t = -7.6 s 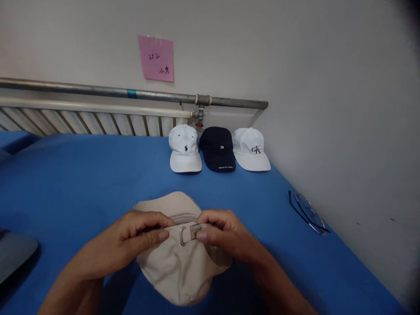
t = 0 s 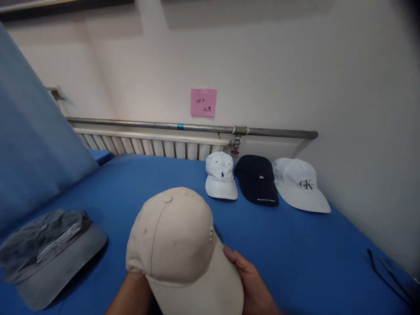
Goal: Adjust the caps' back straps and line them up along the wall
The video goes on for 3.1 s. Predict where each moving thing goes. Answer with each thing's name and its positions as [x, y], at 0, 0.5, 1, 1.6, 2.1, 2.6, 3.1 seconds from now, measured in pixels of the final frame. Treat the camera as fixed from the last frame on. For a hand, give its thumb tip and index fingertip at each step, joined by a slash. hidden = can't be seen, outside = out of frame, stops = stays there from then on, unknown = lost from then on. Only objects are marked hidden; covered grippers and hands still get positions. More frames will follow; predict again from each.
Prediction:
beige baseball cap: [180, 249] [209, 233] [213, 227] [213, 244] [218, 248] [215, 251] [219, 252]
right hand: [222, 245]/[211, 247] [241, 232]/[234, 237] [244, 231]/[235, 232] [264, 230]/[249, 227] [262, 225]/[250, 221] [258, 226]/[249, 226] [259, 224]/[242, 226]

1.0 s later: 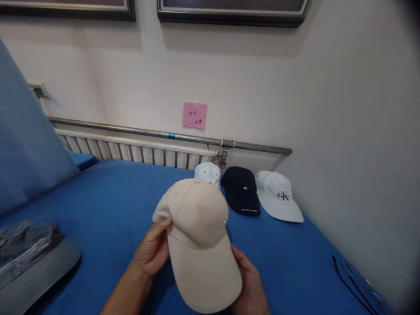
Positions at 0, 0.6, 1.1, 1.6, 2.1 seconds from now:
beige baseball cap: [199, 238] [199, 255] [203, 259] [201, 263] [204, 264]
left hand: [173, 218]/[176, 210] [174, 227]/[180, 218] [178, 221]/[187, 218] [175, 217]/[181, 218] [180, 218]/[188, 215]
right hand: [228, 241]/[220, 243] [246, 240]/[232, 237] [244, 235]/[234, 231] [240, 235]/[233, 235] [241, 234]/[226, 236]

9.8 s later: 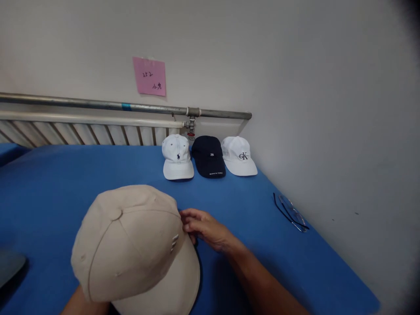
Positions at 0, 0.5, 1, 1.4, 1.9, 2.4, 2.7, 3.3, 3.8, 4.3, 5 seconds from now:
beige baseball cap: [135, 249] [140, 248] [173, 208] [190, 183] [157, 163] [128, 151] [132, 151] [139, 159] [138, 153] [140, 158] [142, 157]
right hand: [185, 229]/[177, 218] [189, 246]/[182, 228] [204, 211]/[200, 198] [212, 197]/[212, 187] [201, 200]/[199, 191] [198, 199]/[197, 194] [197, 200]/[195, 196] [190, 213]/[186, 207] [187, 220]/[182, 214] [187, 225]/[179, 219] [185, 229]/[178, 223]

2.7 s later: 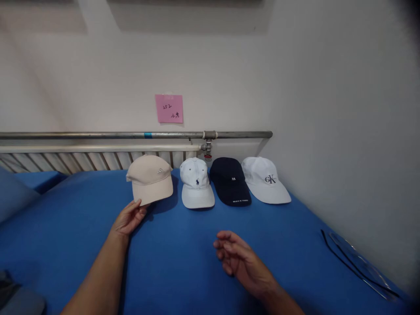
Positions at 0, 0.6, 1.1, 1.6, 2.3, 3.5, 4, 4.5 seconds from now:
beige baseball cap: [151, 179] [158, 186] [157, 180] [159, 184] stops
left hand: [144, 202]/[143, 191] [140, 205]/[142, 198] [139, 201]/[140, 192] [142, 204]/[144, 195] [144, 200]/[144, 195] [156, 199]/[150, 196] [158, 199]/[152, 195] [139, 199]/[140, 198]
right hand: [223, 243]/[219, 235] [216, 262]/[210, 251] [212, 271]/[205, 260] [214, 280]/[203, 268] [211, 284]/[201, 273] [201, 284]/[197, 280] [198, 283]/[195, 280] [196, 262]/[190, 270]

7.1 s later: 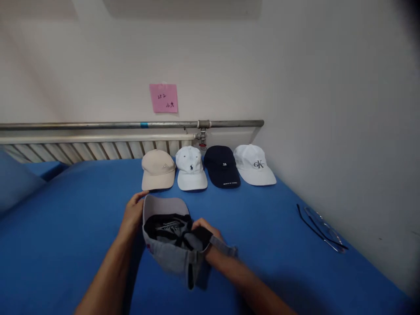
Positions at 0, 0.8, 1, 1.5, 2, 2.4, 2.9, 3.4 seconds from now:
gray baseball cap: [172, 236] [172, 231] [167, 237] [170, 244] [172, 242] [173, 243] stops
left hand: [152, 197]/[149, 193] [166, 260]/[165, 264] [151, 255]/[151, 258] [170, 235]/[171, 243] [176, 227]/[177, 231] [177, 230]/[181, 233] [185, 240]/[185, 247] [186, 246]/[188, 244]

